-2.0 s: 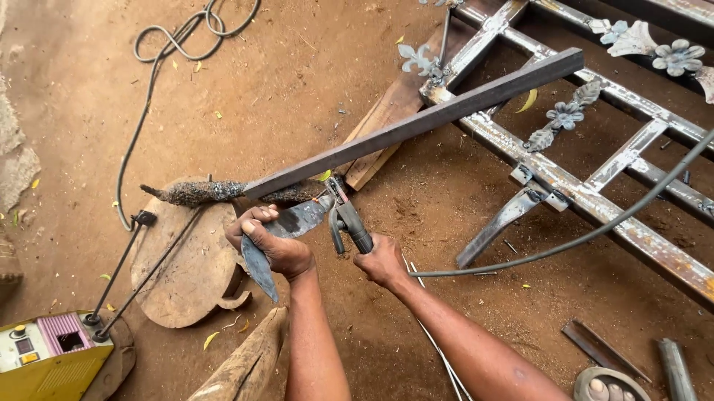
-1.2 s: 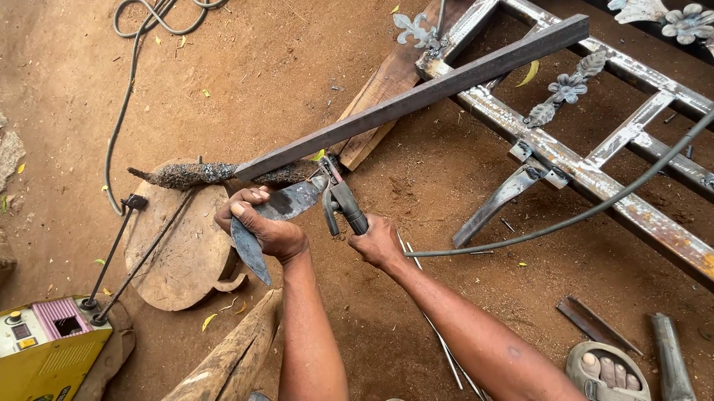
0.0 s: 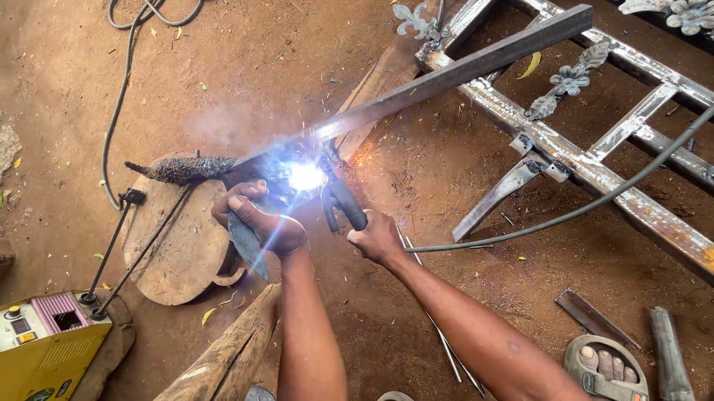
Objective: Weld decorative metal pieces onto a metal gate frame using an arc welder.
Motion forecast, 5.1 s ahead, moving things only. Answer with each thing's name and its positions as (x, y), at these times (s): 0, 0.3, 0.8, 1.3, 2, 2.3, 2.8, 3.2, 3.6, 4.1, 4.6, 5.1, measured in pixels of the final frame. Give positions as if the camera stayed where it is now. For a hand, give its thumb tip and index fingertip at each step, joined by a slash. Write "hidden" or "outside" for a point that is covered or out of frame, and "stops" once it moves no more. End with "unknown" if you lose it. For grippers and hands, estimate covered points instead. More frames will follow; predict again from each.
left hand: (230, 201)/(247, 197) (229, 200)/(244, 198) (228, 201)/(242, 199) (226, 199)/(240, 199) (223, 200)/(237, 199) stops

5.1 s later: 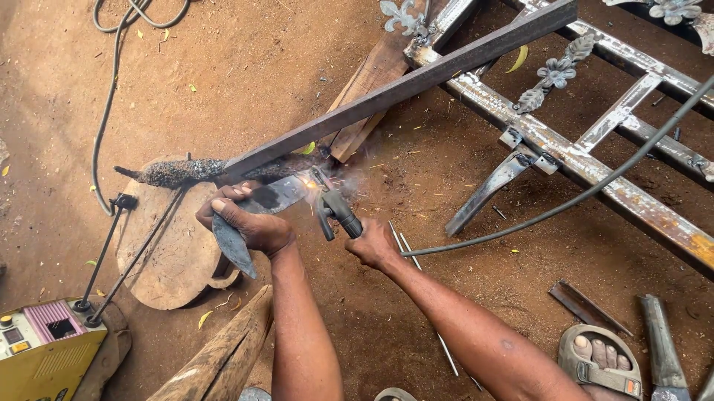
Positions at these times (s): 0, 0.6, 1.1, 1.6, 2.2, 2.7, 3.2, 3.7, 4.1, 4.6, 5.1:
welding electrode holder: (335, 202) (342, 198) (348, 192) (349, 193) (359, 185) (372, 190) (360, 194) (344, 197) stops
hooked steel blade with socket handle: (264, 199) (268, 197) (273, 191) (273, 191) (270, 189) (246, 188) (240, 192) (247, 204) stops
left hand: (213, 203)/(225, 201) (212, 204)/(224, 200) (217, 193)/(228, 196) (218, 192)/(229, 195) (217, 186)/(228, 192) (153, 197)/(180, 182) (186, 186)/(189, 189) (219, 198)/(211, 201) (223, 193)/(215, 198) stops
right hand: (351, 243)/(359, 237) (354, 242)/(358, 232) (355, 239)/(359, 229) (355, 239)/(361, 232) (360, 236)/(368, 233) (373, 238)/(377, 226) (366, 238)/(371, 230) (355, 241)/(360, 231) (353, 239)/(358, 229) (345, 234)/(356, 223) (351, 240)/(357, 234)

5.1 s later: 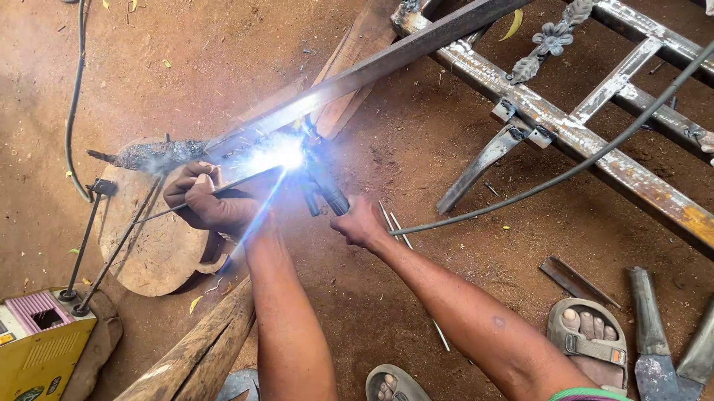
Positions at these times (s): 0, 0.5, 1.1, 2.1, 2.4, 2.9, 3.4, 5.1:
welding electrode holder: (322, 178) (323, 179) (351, 173) (429, 208) stops
hooked steel blade with socket handle: (225, 187) (227, 186) (218, 173) (291, 288) (316, 278) (293, 246) (357, 276) (285, 398)
left hand: (197, 180)/(192, 184) (200, 178)/(191, 182) (190, 164)/(177, 164) (257, 212)/(292, 182) (195, 227)/(252, 189) (124, 260)/(160, 221) outside outside
right hand: (336, 222)/(342, 217) (337, 223)/(345, 219) (357, 220)/(365, 215) (419, 169)/(422, 173) (689, 45)/(683, 47) (553, 280)/(529, 293) (420, 252)/(360, 268) (403, 400)/(399, 390)

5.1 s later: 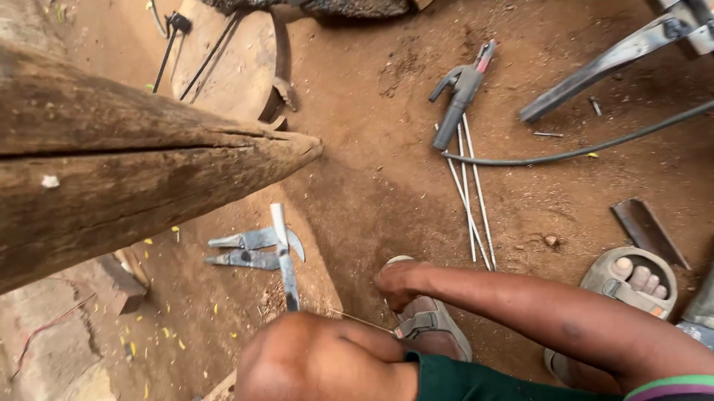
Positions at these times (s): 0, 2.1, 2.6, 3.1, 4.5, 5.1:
welding electrode holder: (463, 94) (463, 94) (463, 94) (463, 94) (563, 107) (551, 124)
hooked steel blade with socket handle: (696, 332) outside (402, 194) (392, 179) stops
left hand: (308, 400)/(286, 362) (486, 307)/(477, 301) (417, 205)/(405, 214) (460, 122)/(450, 112) (527, 113)/(515, 113) (520, 146)/(511, 118)
right hand: (401, 306)/(399, 297) outside (417, 254)/(426, 246) (487, 198)/(490, 199) (553, 117)/(513, 122) (564, 94)/(506, 131)

